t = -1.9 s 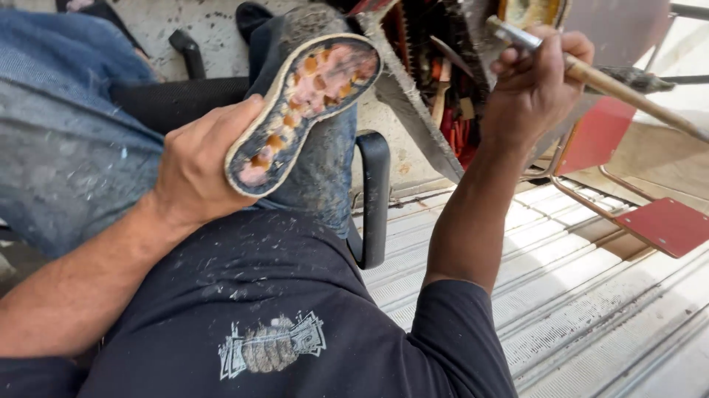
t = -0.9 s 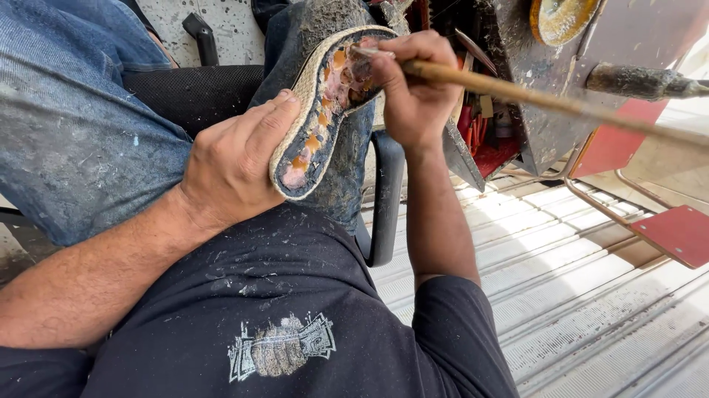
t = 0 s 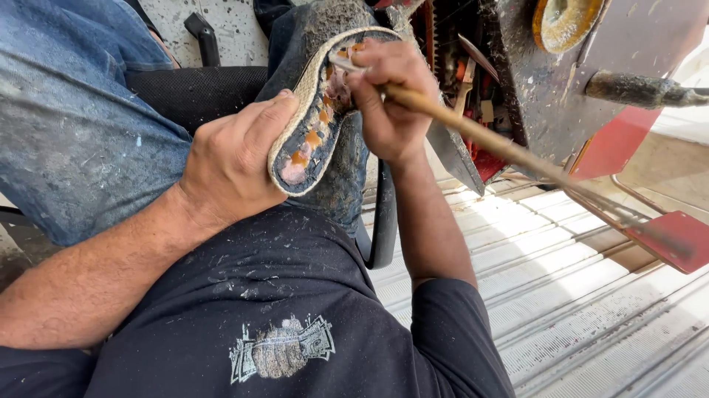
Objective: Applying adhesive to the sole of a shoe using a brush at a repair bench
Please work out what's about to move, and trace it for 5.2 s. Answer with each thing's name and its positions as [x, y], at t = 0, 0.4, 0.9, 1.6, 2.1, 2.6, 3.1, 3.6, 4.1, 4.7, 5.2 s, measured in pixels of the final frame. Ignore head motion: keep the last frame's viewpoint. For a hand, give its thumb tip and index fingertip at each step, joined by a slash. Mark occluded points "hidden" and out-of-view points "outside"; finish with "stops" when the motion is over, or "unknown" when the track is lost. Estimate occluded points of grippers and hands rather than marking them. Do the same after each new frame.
long wooden-handled brush: [510, 151] [554, 128] [534, 117] [561, 148] [476, 217] [527, 185] [626, 136] [622, 23] [624, 104] [513, 185] [491, 161]
left hand: [294, 139]/[292, 97] [309, 150]/[295, 101] [297, 151]/[292, 105] [304, 147]/[295, 102] [296, 136]/[291, 90] [294, 135]/[292, 95] [284, 144]/[284, 95] [282, 140]/[282, 92] [292, 141]/[278, 91] [290, 139]/[282, 89] [284, 137]/[283, 88]
right hand: [357, 77]/[366, 83] [396, 90]/[409, 96] [398, 89]/[411, 99] [433, 63]/[446, 74] [369, 110]/[381, 119] [373, 115]/[385, 122] [474, 65]/[498, 79] outside/[586, 24] [542, 47]/[559, 62] [404, 62]/[418, 76] [359, 74]/[369, 80]

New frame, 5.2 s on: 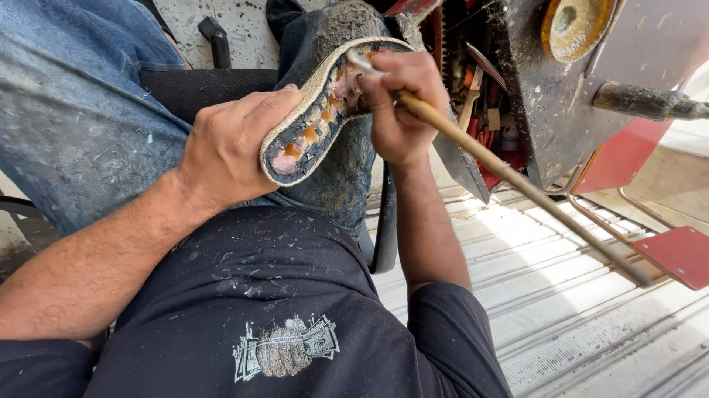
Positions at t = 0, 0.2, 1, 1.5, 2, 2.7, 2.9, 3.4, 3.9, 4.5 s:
long wooden-handled brush: [498, 168] [501, 192] [508, 184] [519, 118] [505, 133] [505, 115] [505, 122] [499, 129] [568, 122] [599, 64]
left hand: [295, 139]/[297, 91] [299, 138]/[296, 94] [294, 135]/[297, 94] [302, 138]/[298, 94] [290, 130]/[292, 85] [285, 128]/[294, 82] [288, 130]/[296, 83] [293, 127]/[296, 85] [298, 135]/[305, 90] [290, 130]/[297, 85]
right hand: [371, 79]/[381, 86] [399, 68]/[409, 77] [408, 72]/[418, 80] [382, 77]/[395, 90] [360, 95]/[375, 98] [356, 86]/[374, 87] [361, 76]/[376, 85] [353, 92]/[370, 102] [407, 125]/[430, 128] unknown

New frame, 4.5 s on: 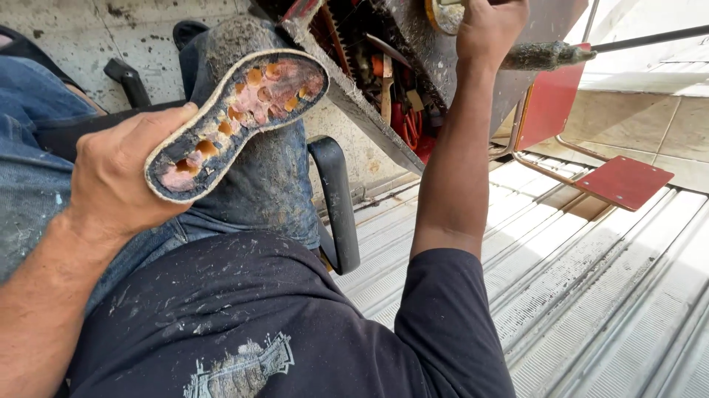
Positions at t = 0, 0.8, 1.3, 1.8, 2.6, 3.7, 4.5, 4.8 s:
woven wedge shoe: [235, 122] [234, 121] [235, 121] [233, 119] [234, 118] [224, 109] [212, 225] [244, 188]
long wooden-handled brush: [466, 29] outside [440, 121] [399, 144] [380, 165] [515, 137] outside [536, 104]
left hand: [199, 155]/[190, 109] [195, 155]/[190, 110] [200, 152]/[191, 117] [199, 153]/[194, 113] [207, 153]/[197, 114] [186, 148]/[164, 90] [174, 91]/[219, 145] [234, 61]/[243, 115]

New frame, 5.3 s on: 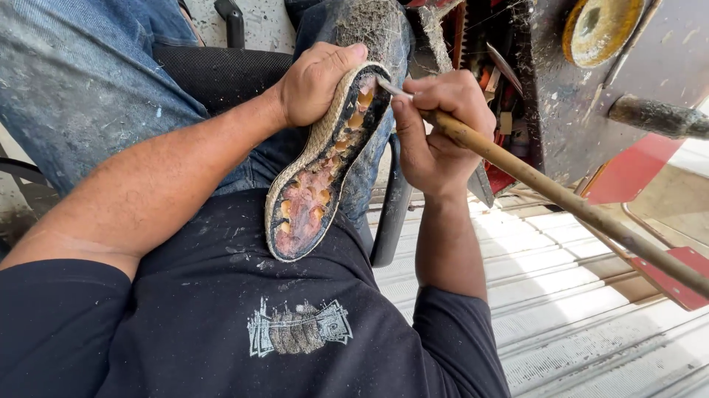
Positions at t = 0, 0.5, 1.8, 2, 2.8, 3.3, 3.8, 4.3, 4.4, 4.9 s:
long wooden-handled brush: [543, 186] [548, 156] [515, 159] [529, 162] [394, 208] [639, 220] [692, 141] outside outside [439, 303]
left hand: [366, 45]/[350, 92] [364, 51]/[337, 93] [367, 56]/[340, 94] [365, 57]/[334, 90] [357, 51]/[357, 87] [344, 59]/[357, 75] [328, 141]/[347, 116] [319, 152]/[348, 134] [319, 148]/[347, 135] [315, 146]/[345, 136]
right hand: [400, 96]/[413, 105] [403, 95]/[418, 103] [378, 126]/[381, 143] [376, 145]/[390, 153] [355, 169]/[347, 188] [531, 134]/[537, 151] unknown

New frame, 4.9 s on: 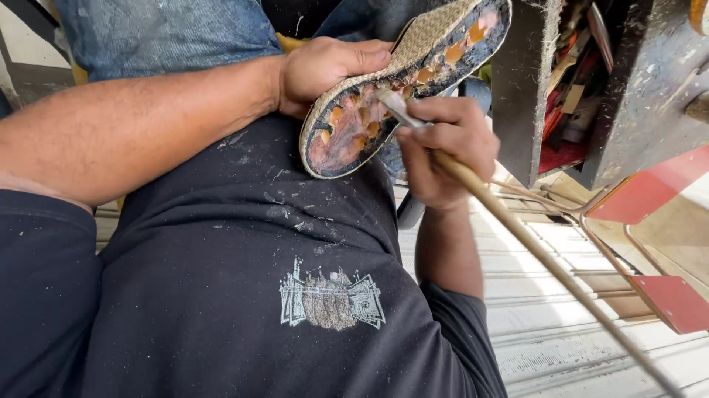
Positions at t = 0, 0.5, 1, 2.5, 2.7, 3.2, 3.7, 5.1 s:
woven wedge shoe: [401, 84] [401, 84] [402, 88] [458, 57] [450, 60] [447, 52] [473, 43] [468, 47]
long wooden-handled brush: [530, 243] [558, 244] [626, 160] outside outside outside [555, 180] [521, 203]
left hand: [392, 58]/[421, 59] [392, 61]/[421, 61] [387, 66]/[414, 64] [449, 8]/[473, 19] [441, 6]/[470, 18] [426, 2]/[462, 22] outside/[468, 36] [419, 5]/[453, 23]
right hand: [406, 129]/[421, 136] [445, 104]/[452, 115] [507, 47]/[511, 66] outside outside outside [442, 101]/[460, 102] [425, 92]/[435, 100]

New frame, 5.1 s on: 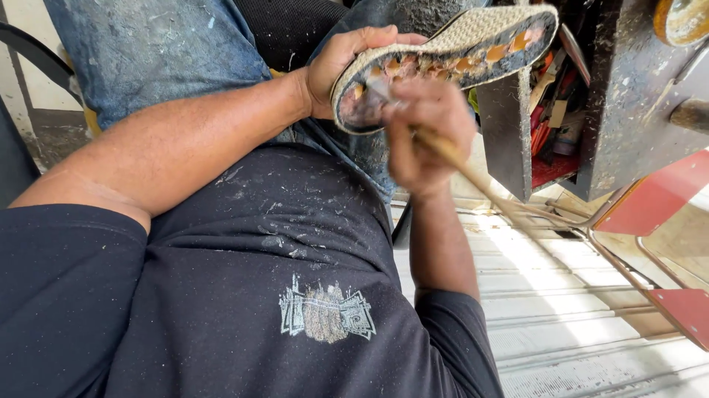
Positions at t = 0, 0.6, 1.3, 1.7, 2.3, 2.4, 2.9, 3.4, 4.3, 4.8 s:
woven wedge shoe: [443, 64] [442, 67] [442, 67] [438, 62] [440, 67] [443, 59] [423, 47] [424, 29] [404, 88] [397, 89]
long wooden-handled brush: [498, 205] [539, 154] [638, 219] [593, 215] [577, 134] [682, 157] outside outside [690, 170] [560, 166]
left hand: [393, 29]/[427, 43] [391, 38]/[426, 43] [399, 30]/[430, 41] [394, 30]/[430, 42] [396, 27]/[430, 39] [397, 29]/[430, 41] outside/[426, 25] [373, 65]/outside outside/[456, 28] outside/[436, 40]
right hand: [398, 104]/[408, 112] [394, 119]/[407, 125] [531, 65]/[545, 77] [528, 57]/[533, 72] [523, 63]/[528, 75] [549, 54]/[549, 68] outside outside [564, 49]/[585, 57] [436, 35]/[440, 44]

